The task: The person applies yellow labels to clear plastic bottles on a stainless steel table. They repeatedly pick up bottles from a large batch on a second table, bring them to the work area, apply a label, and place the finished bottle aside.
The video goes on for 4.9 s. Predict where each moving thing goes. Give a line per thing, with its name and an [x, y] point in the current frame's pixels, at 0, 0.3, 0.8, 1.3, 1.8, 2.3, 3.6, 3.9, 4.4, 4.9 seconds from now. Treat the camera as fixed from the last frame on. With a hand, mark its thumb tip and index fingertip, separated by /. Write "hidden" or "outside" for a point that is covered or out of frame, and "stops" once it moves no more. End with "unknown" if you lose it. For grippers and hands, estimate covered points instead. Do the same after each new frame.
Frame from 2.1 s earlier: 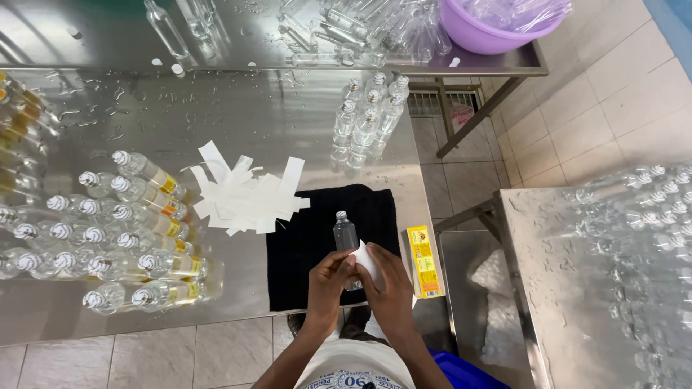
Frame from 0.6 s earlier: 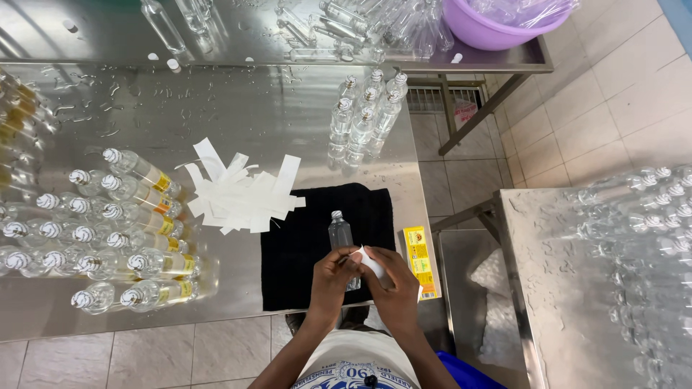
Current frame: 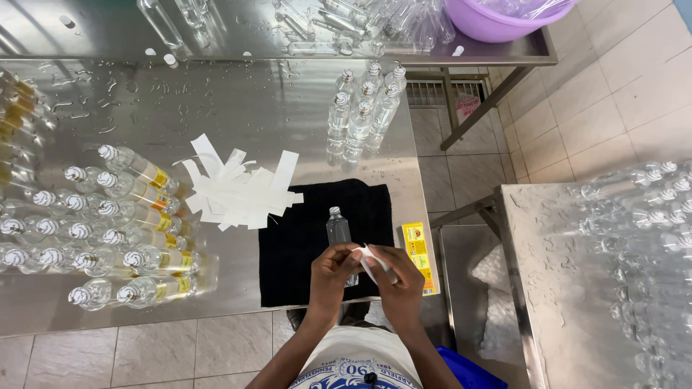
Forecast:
yellow bottle label: [373, 263] [375, 264] [369, 255] [350, 264] [348, 251] [356, 243] [360, 230] [390, 232] [365, 231] [335, 231]
white label backing strip: [371, 265] [374, 267] [367, 255] [350, 264] [347, 252] [348, 253] [294, 217] [254, 200] hidden hidden
left hand: [360, 254]/[361, 248] [364, 258]/[366, 248] [351, 254]/[354, 247] [341, 247]/[335, 224] [341, 265]/[344, 239] [341, 241]/[361, 239] [264, 207]/[267, 203] [231, 192]/[201, 196] [356, 249]/[351, 237] [326, 239]/[326, 233]
right hand: [369, 261]/[370, 248] [369, 260]/[369, 245] [390, 257]/[384, 262] [381, 252]/[375, 239] [363, 248]/[359, 244] [352, 254]/[347, 243] [395, 244]/[392, 238] [410, 239]/[407, 234] [380, 238]/[377, 235] [367, 261]/[360, 259]

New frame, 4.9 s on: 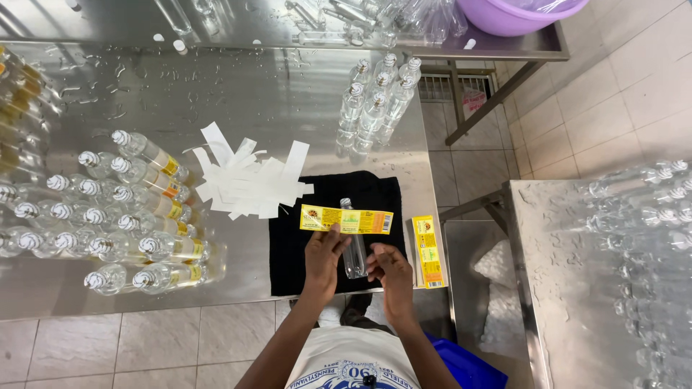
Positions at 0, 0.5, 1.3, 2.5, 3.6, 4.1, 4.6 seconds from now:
clear plastic bottle with white cap: [353, 243] [353, 243] [353, 243] [342, 222] [240, 282] [199, 276] [174, 268]
yellow bottle label: [346, 220] [354, 252] [354, 254] [355, 245] [277, 297] hidden hidden
left hand: [337, 228]/[337, 222] [345, 256]/[342, 262] [344, 260]/[346, 267] [357, 259]/[328, 245] [267, 284]/[261, 246] [233, 293]/[193, 288] [178, 287]/[152, 287]
right hand: [378, 250]/[371, 248] [370, 253]/[371, 260] [370, 256]/[371, 258] [350, 264]/[383, 245] [267, 324]/[272, 267] [214, 289]/[216, 255] [190, 295]/[194, 237]

